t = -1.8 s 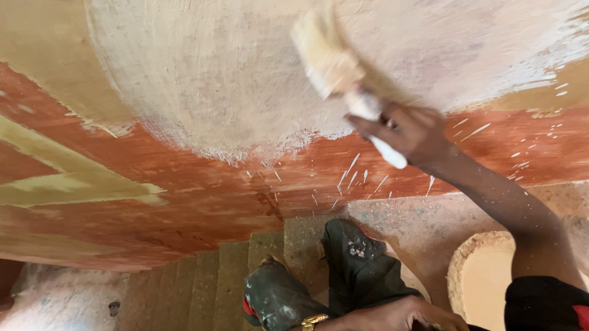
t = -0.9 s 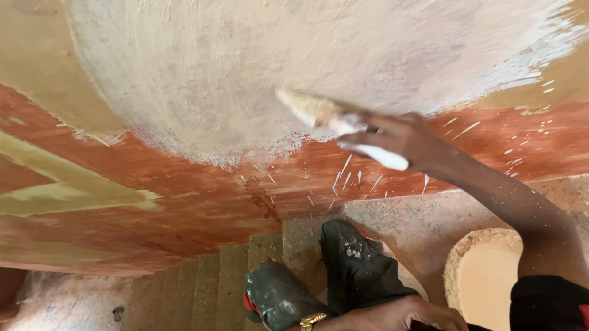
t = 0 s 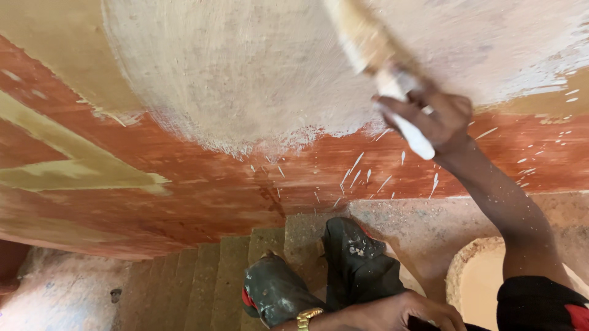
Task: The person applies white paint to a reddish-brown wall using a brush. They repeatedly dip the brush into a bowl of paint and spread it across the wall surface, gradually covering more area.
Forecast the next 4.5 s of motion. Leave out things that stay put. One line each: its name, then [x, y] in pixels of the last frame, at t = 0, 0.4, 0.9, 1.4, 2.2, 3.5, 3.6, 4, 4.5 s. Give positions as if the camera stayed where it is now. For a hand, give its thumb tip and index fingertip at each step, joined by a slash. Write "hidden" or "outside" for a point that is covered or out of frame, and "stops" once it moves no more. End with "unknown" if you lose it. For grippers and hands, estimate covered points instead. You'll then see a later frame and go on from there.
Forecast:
white-handled paintbrush: [382, 74] [323, 136] [422, 86] [433, 111] [371, 126] [357, 142] [318, 156] [437, 131] [338, 159]
left hand: outside [365, 274]/[392, 247] [312, 187]/[277, 130] [312, 188]/[290, 124] [299, 183]/[270, 124] [302, 187]/[273, 126] [297, 183]/[273, 123] [305, 184]/[276, 121] [305, 184]/[278, 122]
right hand: [377, 109]/[376, 100] [353, 149]/[330, 148] [396, 121]/[402, 111] [417, 136]/[424, 128] [364, 149]/[371, 140] [345, 166]/[354, 152] [321, 181]/[323, 166] [407, 165]/[421, 154] [341, 184]/[343, 171]

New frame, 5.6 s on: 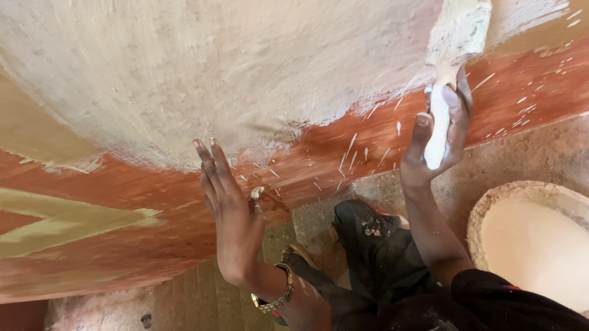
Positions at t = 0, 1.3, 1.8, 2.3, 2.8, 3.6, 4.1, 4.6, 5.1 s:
white-handled paintbrush: [448, 70] [323, 138] [275, 157] [353, 116] [279, 174] [280, 187] [380, 111] [366, 124] [278, 183]
left hand: [249, 194]/[212, 143] [240, 202]/[204, 151] [237, 194]/[203, 147] [252, 192]/[214, 142] [253, 196]/[223, 139] [257, 191]/[234, 138] [254, 198]/[232, 138] [253, 200]/[232, 139] [259, 197]/[236, 141]
right hand: [417, 120]/[438, 96] [320, 169]/[319, 155] [283, 189]/[279, 168] [344, 162]/[351, 139] [299, 204]/[290, 186] [299, 209]/[286, 192] [342, 163]/[357, 143] [354, 156]/[359, 144] [293, 204]/[281, 189]

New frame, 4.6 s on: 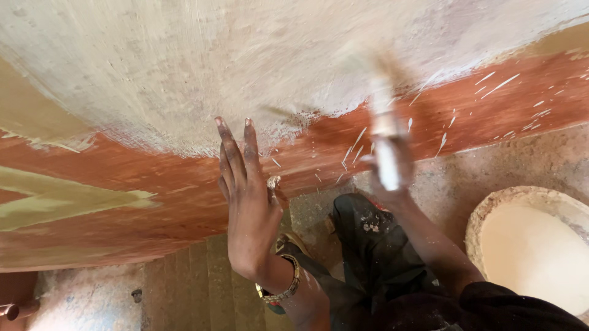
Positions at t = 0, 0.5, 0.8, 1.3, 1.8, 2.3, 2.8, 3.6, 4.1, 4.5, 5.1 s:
white-handled paintbrush: [383, 118] [286, 172] [390, 104] [291, 173] [365, 129] [441, 105] [314, 168] [419, 130] [382, 136] outside [551, 90]
left hand: [261, 188]/[246, 122] [268, 185]/[249, 125] [262, 189]/[246, 123] [267, 186]/[254, 120] [268, 188]/[255, 122] [271, 184]/[263, 121] [267, 186]/[271, 118] [295, 167]/[316, 93] [354, 139]/[362, 77] [352, 137]/[364, 73] [379, 118]/[385, 62]
right hand: [367, 150]/[374, 138] [299, 195]/[289, 178] [368, 148]/[380, 128] [307, 193]/[299, 181] [347, 163]/[357, 145] [408, 146]/[421, 130] [329, 190]/[322, 179] [407, 155]/[418, 143] [394, 167]/[391, 150] [563, 97]/outside [511, 128]/[530, 114]

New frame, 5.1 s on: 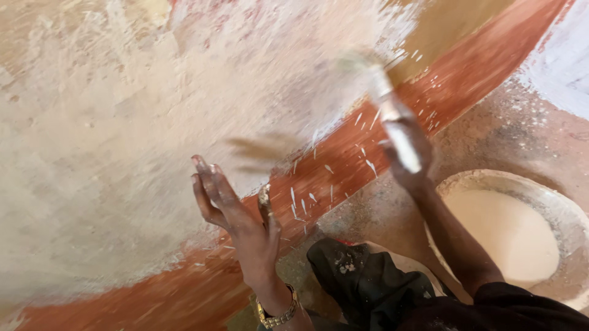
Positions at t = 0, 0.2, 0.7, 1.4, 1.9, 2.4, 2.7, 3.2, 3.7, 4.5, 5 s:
white-handled paintbrush: [387, 106] [439, 108] [502, 209] [527, 212] [528, 199] [535, 158] [473, 85] [323, 151] [396, 107] [350, 125] [279, 181]
left hand: [258, 195]/[219, 169] [310, 178]/[280, 148] [436, 209]/[467, 181] [436, 217]/[467, 199] [441, 216]/[475, 197] [408, 167]/[437, 132] [337, 160]/[319, 125] [285, 186]/[230, 157] [282, 212]/[220, 187] [259, 265]/[225, 199] [255, 267]/[227, 203]
right hand: [380, 143]/[384, 128] [434, 142]/[445, 129] [496, 210]/[498, 206] [524, 219]/[526, 213] [519, 205]/[523, 204] [552, 172]/[547, 170] [497, 120]/[503, 114] [362, 163]/[374, 152] [357, 131]/[372, 127] [350, 151]/[363, 147] [280, 208]/[282, 204]

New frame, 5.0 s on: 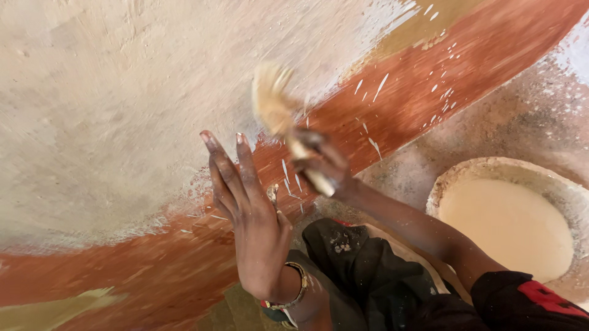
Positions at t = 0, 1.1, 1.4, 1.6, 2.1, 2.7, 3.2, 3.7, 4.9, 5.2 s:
white-handled paintbrush: [290, 136] [294, 95] [220, 184] [275, 86] [465, 15] [238, 109] [443, 19] [233, 165] [283, 143] [422, 54]
left hand: [259, 212]/[238, 139] [251, 209]/[227, 156] [238, 248]/[205, 208] [246, 213]/[186, 201] [260, 184]/[199, 149] [234, 197]/[171, 164] [246, 181]/[197, 148] [259, 219]/[167, 200] [220, 203]/[179, 176] [246, 197]/[190, 151]
right hand: [288, 164]/[290, 160] [296, 130]/[300, 128] [254, 194]/[252, 185] [299, 118]/[307, 108] [442, 31]/[457, 39] [264, 137]/[270, 134] [410, 25]/[421, 19] [258, 187]/[257, 183] [301, 158]/[298, 147] [407, 80]/[414, 67]

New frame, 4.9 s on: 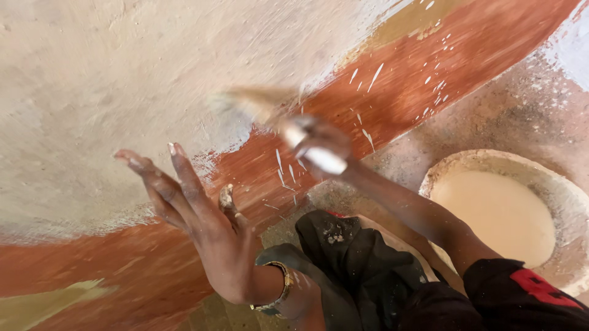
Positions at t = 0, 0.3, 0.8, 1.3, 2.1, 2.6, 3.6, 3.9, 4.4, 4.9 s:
white-handled paintbrush: [281, 127] [419, 40] [233, 153] [318, 18] [210, 144] [391, 24] [286, 80] [415, 15] [307, 89] [285, 135]
left hand: [217, 185]/[177, 152] [243, 181]/[187, 130] [213, 212]/[133, 174] [210, 212]/[155, 157] [206, 211]/[146, 168] [217, 197]/[154, 155] [193, 216]/[108, 183] [200, 209]/[123, 163] [205, 207]/[133, 162] [203, 214]/[142, 160]
right hand: [299, 143]/[296, 131] [405, 66]/[412, 53] [255, 176]/[243, 168] [339, 40]/[348, 30] [238, 159]/[237, 160] [353, 23]/[361, 25] [307, 103]/[316, 94] [404, 39]/[420, 35] [301, 118]/[306, 119] [288, 156]/[294, 153]

